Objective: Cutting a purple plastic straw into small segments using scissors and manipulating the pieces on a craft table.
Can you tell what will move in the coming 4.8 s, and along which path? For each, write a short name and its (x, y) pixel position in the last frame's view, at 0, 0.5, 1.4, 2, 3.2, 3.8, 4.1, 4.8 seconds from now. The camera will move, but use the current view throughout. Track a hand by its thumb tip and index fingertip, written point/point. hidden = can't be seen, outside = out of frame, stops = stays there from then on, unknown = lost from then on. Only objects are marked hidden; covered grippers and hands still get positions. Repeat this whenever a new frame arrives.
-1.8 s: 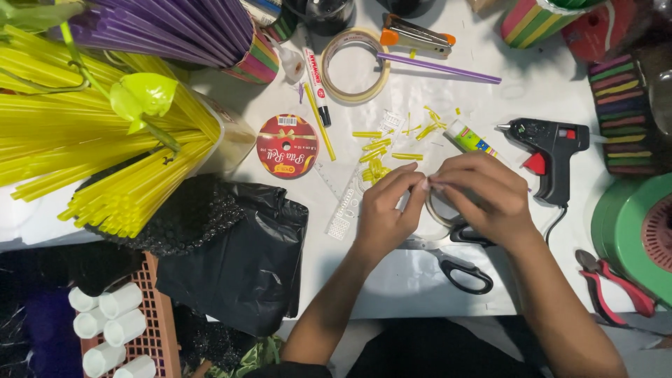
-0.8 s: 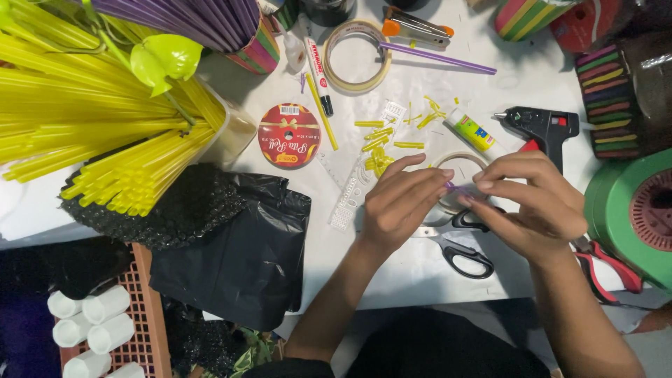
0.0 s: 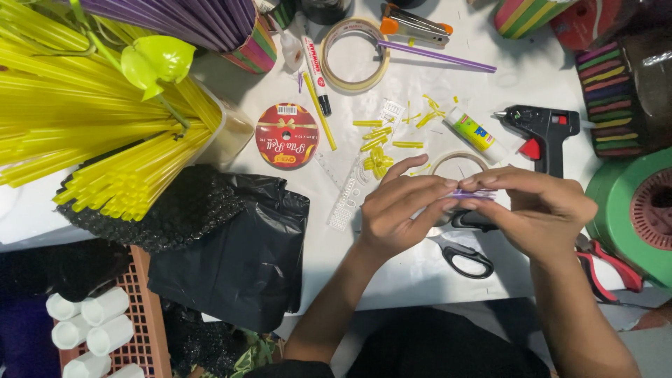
short fringed purple straw piece: (469, 194) (469, 196) (459, 194) (470, 188) (458, 193) (457, 182) (454, 179) (458, 185)
left hand: (452, 197)/(451, 186) (451, 196)/(451, 187) (440, 194)/(441, 189) (444, 196)/(449, 184) (441, 192)/(443, 188) (441, 187)/(440, 177) stops
right hand: (462, 206)/(486, 183) (469, 197)/(487, 180) (451, 201)/(476, 176) (452, 199)/(473, 177) (447, 194)/(459, 187) (456, 183)/(457, 180) (457, 182)/(458, 180) (466, 197)/(468, 178)

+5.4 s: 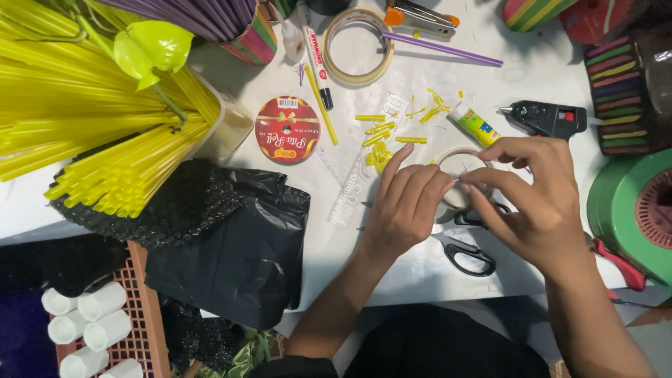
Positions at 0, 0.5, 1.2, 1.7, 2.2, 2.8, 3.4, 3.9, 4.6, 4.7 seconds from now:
short fringed purple straw piece: (458, 178) (468, 183) (463, 176) (461, 178) (452, 185) (457, 192) (462, 182) (475, 193) (467, 207) (470, 208)
left hand: (451, 182)/(446, 177) (461, 183)/(457, 184) (443, 173)/(450, 173) (449, 181)/(440, 172) (442, 185)/(440, 176) (438, 188)/(437, 183) (450, 186)/(449, 178) (464, 203)/(467, 193) (452, 203)/(463, 198) (451, 203)/(462, 197)
right hand: (467, 180)/(470, 174) (469, 181)/(477, 178) (472, 182)/(477, 170) (474, 181)/(477, 175) (459, 193)/(464, 187) (483, 198)/(481, 194) (476, 185)/(480, 176) (494, 185)/(497, 171) (465, 208)/(478, 195) (464, 206)/(476, 196)

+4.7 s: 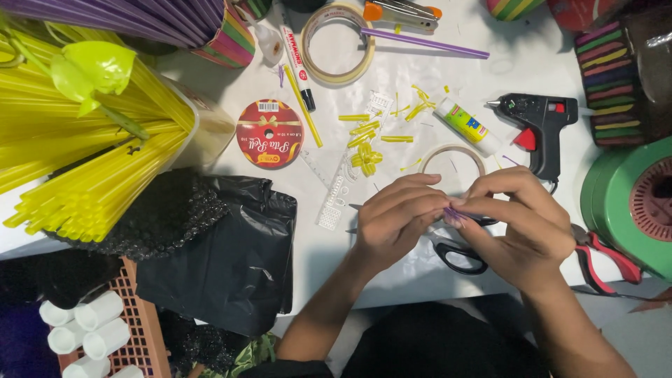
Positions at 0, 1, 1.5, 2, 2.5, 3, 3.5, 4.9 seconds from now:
short fringed purple straw piece: (454, 214) (448, 188) (444, 191) (444, 178) (451, 186) (446, 179) (297, 148) (417, 178)
clear plastic stencil ruler: (355, 161) (355, 161) (355, 161) (355, 161) (355, 161) (355, 161) (355, 161) (482, 136)
left hand: (434, 210)/(446, 203) (440, 198)/(439, 190) (435, 203)/(442, 202) (435, 194)/(438, 191) (442, 198)/(445, 202) (438, 192)/(440, 189) (301, 164)/(304, 154) (414, 197)/(414, 186)
right hand: (448, 211)/(459, 201) (474, 191)/(466, 177) (458, 202)/(468, 194) (451, 193)/(451, 181) (446, 212)/(458, 182) (456, 199)/(468, 159) (402, 186)/(397, 173) (501, 153)/(506, 95)

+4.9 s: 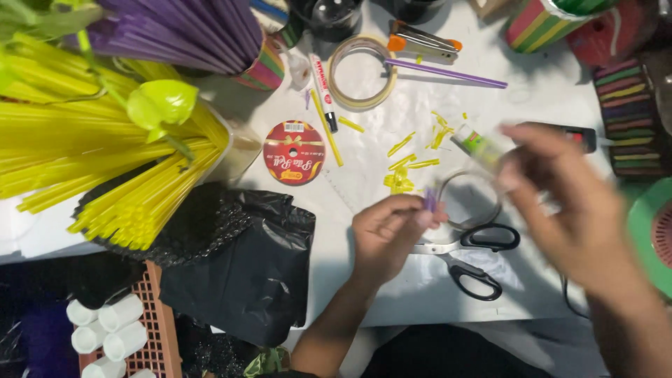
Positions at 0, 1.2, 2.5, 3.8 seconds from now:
short fringed purple straw piece: (430, 201) (462, 217) (466, 218) (467, 215)
clear plastic stencil ruler: (494, 160) (501, 199) (518, 196) (513, 193)
left hand: (428, 218)/(427, 208) (448, 224)/(447, 214) (447, 222)/(447, 213) (447, 218)/(448, 209)
right hand: (512, 177)/(517, 123) (486, 214)/(492, 169) (487, 214)/(502, 157) (475, 223)/(498, 154)

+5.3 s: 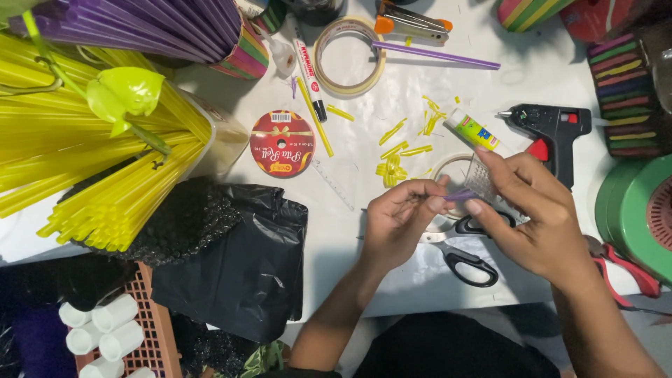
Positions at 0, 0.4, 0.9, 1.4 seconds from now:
clear plastic stencil ruler: (492, 186) (492, 181) (471, 178) (456, 187)
left hand: (440, 200)/(442, 196) (440, 202)/(442, 199) (442, 204)/(445, 204) (445, 208)/(452, 206)
right hand: (472, 201)/(482, 152) (477, 192)/(486, 145) (478, 200)/(473, 152) (458, 204)/(445, 169)

